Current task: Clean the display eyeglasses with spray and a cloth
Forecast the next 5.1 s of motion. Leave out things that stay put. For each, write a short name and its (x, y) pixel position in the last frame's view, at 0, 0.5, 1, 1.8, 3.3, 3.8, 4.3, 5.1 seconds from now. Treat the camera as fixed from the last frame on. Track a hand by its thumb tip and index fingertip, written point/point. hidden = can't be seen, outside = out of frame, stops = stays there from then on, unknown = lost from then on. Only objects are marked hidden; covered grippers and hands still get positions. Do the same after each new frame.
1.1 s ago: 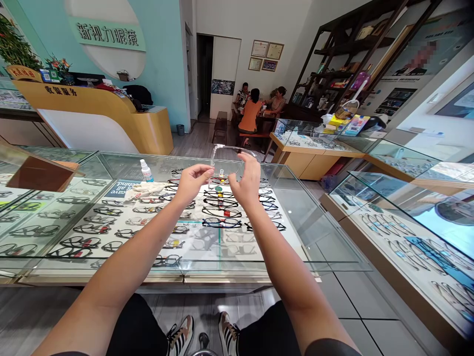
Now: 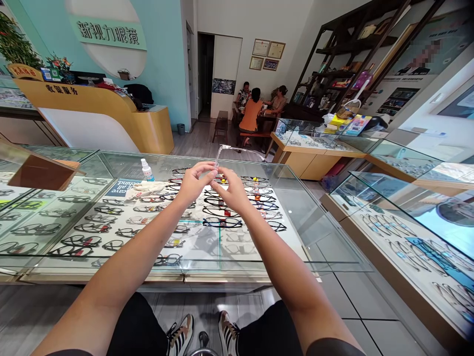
clear-framed eyeglasses: (220, 163) (223, 165) (227, 161) (229, 159) (210, 169) (220, 163) stops
small spray bottle: (147, 170) (147, 170) (137, 160) (144, 158) (195, 170) (197, 172) (151, 158) (153, 170)
left hand: (219, 172)/(217, 172) (204, 163)/(200, 166) (144, 156)/(136, 153) (153, 153)/(149, 152) (198, 154)/(201, 175) (201, 158)/(200, 177) (160, 156)/(157, 157) (159, 173)/(153, 166)
right hand: (209, 181)/(211, 172) (213, 179)/(211, 168) (219, 174)/(215, 164) (221, 172)/(217, 163) (211, 178)/(202, 179) (221, 169)/(211, 167) stops

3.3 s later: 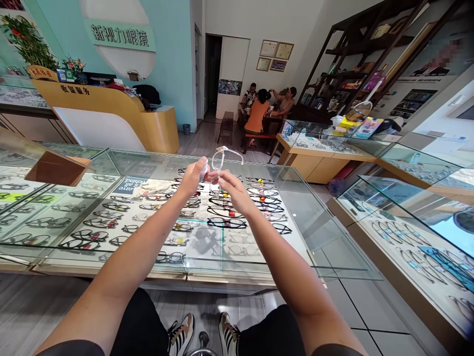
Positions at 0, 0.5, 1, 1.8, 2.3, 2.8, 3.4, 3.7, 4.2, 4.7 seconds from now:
clear-framed eyeglasses: (217, 169) (226, 163) (226, 164) (226, 165) (226, 165) (225, 164) (230, 163) stops
small spray bottle: (203, 169) (205, 171) (159, 157) (160, 168) (161, 172) (161, 168) stops
beige cleaning cloth: (153, 189) (153, 189) (153, 189) (153, 189) (153, 189) (156, 195) (171, 172) (204, 187) (212, 192) (212, 193)
left hand: (205, 153)/(208, 175) (209, 158)/(207, 177) (167, 155)/(164, 156) (165, 172)/(160, 165) (157, 157)/(151, 154) (173, 190)/(167, 182) (181, 149)/(183, 152) (211, 167)/(206, 168) (217, 187)/(211, 176) (217, 171)/(216, 176)
right hand: (218, 178)/(208, 178) (228, 169)/(218, 166) (228, 169)/(217, 166) (227, 170)/(217, 167) (227, 169)/(218, 167) (228, 169)/(218, 167) (232, 166)/(223, 163) (238, 164)/(227, 161) stops

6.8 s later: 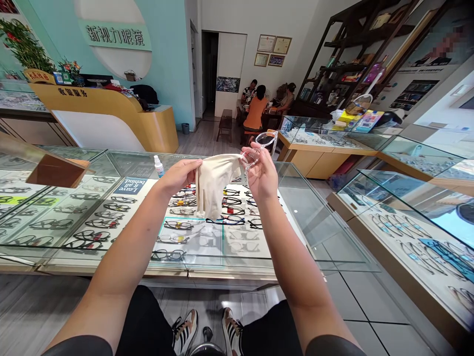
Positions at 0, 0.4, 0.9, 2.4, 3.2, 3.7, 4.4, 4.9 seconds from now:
clear-framed eyeglasses: (257, 148) (250, 155) (255, 151) (223, 161) stops
beige cleaning cloth: (216, 183) (212, 184) (208, 185) (204, 191) (211, 189) (220, 192) (219, 187) (213, 186)
left hand: (206, 161)/(205, 174) (206, 174)/(210, 177) (207, 182)/(207, 185) (207, 168)/(212, 174) (219, 171)/(212, 177) (220, 174)/(221, 183) (227, 178)/(221, 181) (226, 169)/(221, 177)
right hand: (260, 149)/(254, 145) (252, 152)/(246, 151) (258, 150)/(251, 148) (228, 164)/(216, 163) (227, 165)/(216, 166) (227, 166)/(216, 164) (226, 167)/(214, 164) (222, 170)/(207, 166)

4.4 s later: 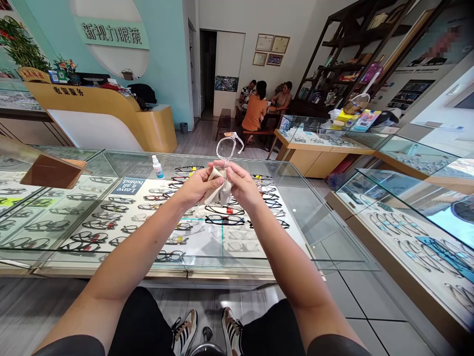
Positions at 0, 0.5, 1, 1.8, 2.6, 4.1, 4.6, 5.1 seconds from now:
clear-framed eyeglasses: (224, 158) (222, 159) (229, 157) (231, 156) (225, 157) (219, 156) (214, 156) (210, 156)
beige cleaning cloth: (218, 187) (212, 186) (221, 185) hidden (220, 194) (211, 176) (211, 178) (207, 185)
left hand: (226, 178)/(220, 181) (225, 169)/(220, 177) (224, 170)/(224, 178) unknown
right hand: (225, 167)/(213, 164) (221, 170)/(205, 166) (230, 163)/(219, 165) (237, 162)/(225, 164) (231, 167)/(220, 171) (225, 171)/(213, 177) (221, 174)/(215, 185) (216, 179)/(212, 189)

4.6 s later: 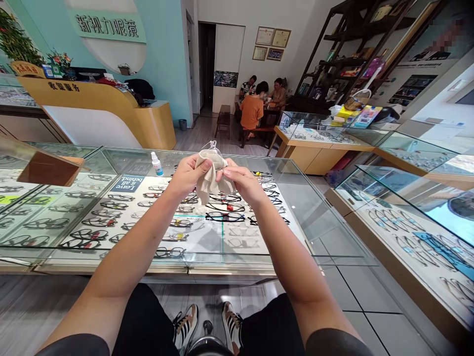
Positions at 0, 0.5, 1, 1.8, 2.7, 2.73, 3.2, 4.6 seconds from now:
clear-framed eyeglasses: (214, 152) (211, 152) (209, 153) (228, 157) (222, 166) (222, 167) (222, 172) (228, 107)
beige cleaning cloth: (211, 175) (208, 181) (209, 177) (189, 168) (192, 174) (193, 174) (198, 186) (182, 173)
left hand: (216, 160)/(211, 168) (210, 155)/(208, 171) (224, 169)/(216, 168) (185, 137)/(185, 148) (194, 147)/(190, 155) (194, 147)/(190, 155) (218, 183)/(207, 155) (218, 125)/(188, 105)
right hand: (222, 170)/(215, 182) (217, 175)/(212, 185) (218, 175)/(214, 188) (231, 161)/(222, 169) (231, 170)/(226, 184) (232, 171)/(227, 185) (235, 176)/(233, 191) (245, 126)/(255, 102)

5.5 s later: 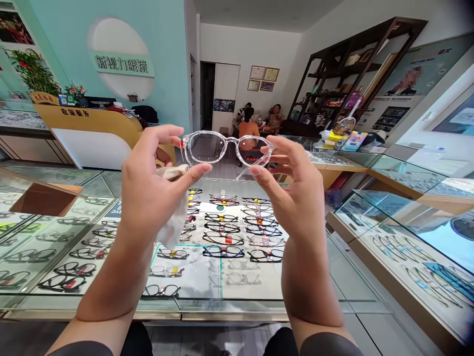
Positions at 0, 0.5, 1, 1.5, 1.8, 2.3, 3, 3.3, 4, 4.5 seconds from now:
left hand: (212, 168)/(188, 140) (212, 162)/(184, 136) (212, 161)/(193, 140) (214, 163)/(193, 142) (215, 163)/(194, 145) (215, 166)/(195, 147) (213, 166)/(192, 145) (213, 168)/(193, 146) (213, 170)/(193, 147) (210, 163)/(188, 151)
right hand: (253, 169)/(262, 137) (253, 166)/(264, 140) (255, 165)/(266, 137) (253, 168)/(265, 139) (252, 169)/(263, 141) (252, 173)/(260, 144) (252, 174)/(260, 146) stops

